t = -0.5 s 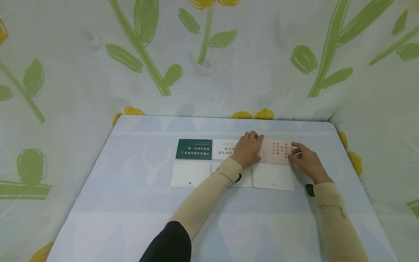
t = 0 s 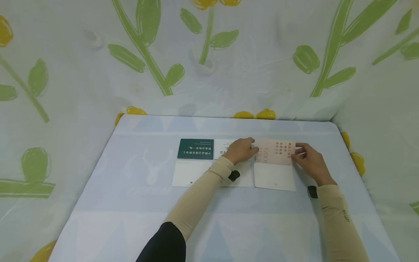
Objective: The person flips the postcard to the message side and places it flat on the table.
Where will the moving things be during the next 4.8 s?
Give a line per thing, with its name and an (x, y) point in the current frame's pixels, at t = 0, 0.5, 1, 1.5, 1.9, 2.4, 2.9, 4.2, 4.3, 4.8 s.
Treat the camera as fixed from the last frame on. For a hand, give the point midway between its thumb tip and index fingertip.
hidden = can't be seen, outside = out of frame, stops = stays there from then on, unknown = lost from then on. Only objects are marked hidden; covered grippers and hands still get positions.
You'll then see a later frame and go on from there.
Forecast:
right hand: (293, 150) (294, 152) (295, 153) (295, 152) (295, 151) (294, 150) (294, 151) (288, 156) stops

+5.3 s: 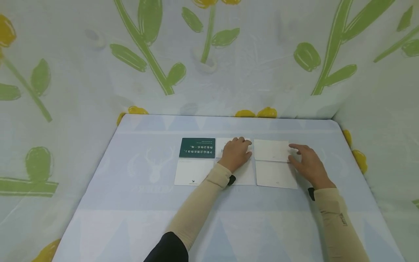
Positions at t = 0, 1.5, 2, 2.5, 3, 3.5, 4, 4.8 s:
white postcard with dark lettering: (223, 146) (223, 146) (223, 146) (238, 146) (239, 145) (238, 146) (238, 148) (241, 149)
left hand: (250, 147) (221, 145) (222, 145) (222, 144) (223, 145) (223, 144) stops
right hand: (290, 152) (255, 148) (249, 144) (245, 145) (245, 145) (246, 144) (253, 143) (255, 146)

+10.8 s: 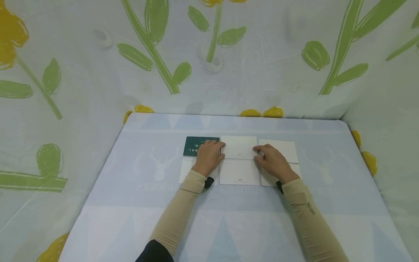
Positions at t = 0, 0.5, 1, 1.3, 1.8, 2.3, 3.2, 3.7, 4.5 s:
dark green postcard with white back: (194, 146) (194, 146) (194, 146) (194, 146) (194, 146) (194, 146) (194, 146) (201, 152) (200, 151)
left hand: (223, 149) (223, 150) (215, 149) (202, 148) (186, 144) stops
right hand: (254, 154) (253, 155) (256, 153) (260, 149) (259, 145) (251, 146) (227, 146) (214, 144) (210, 145)

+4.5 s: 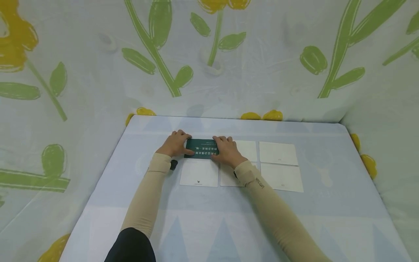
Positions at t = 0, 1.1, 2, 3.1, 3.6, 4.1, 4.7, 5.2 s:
right hand: (211, 147) (216, 142) stops

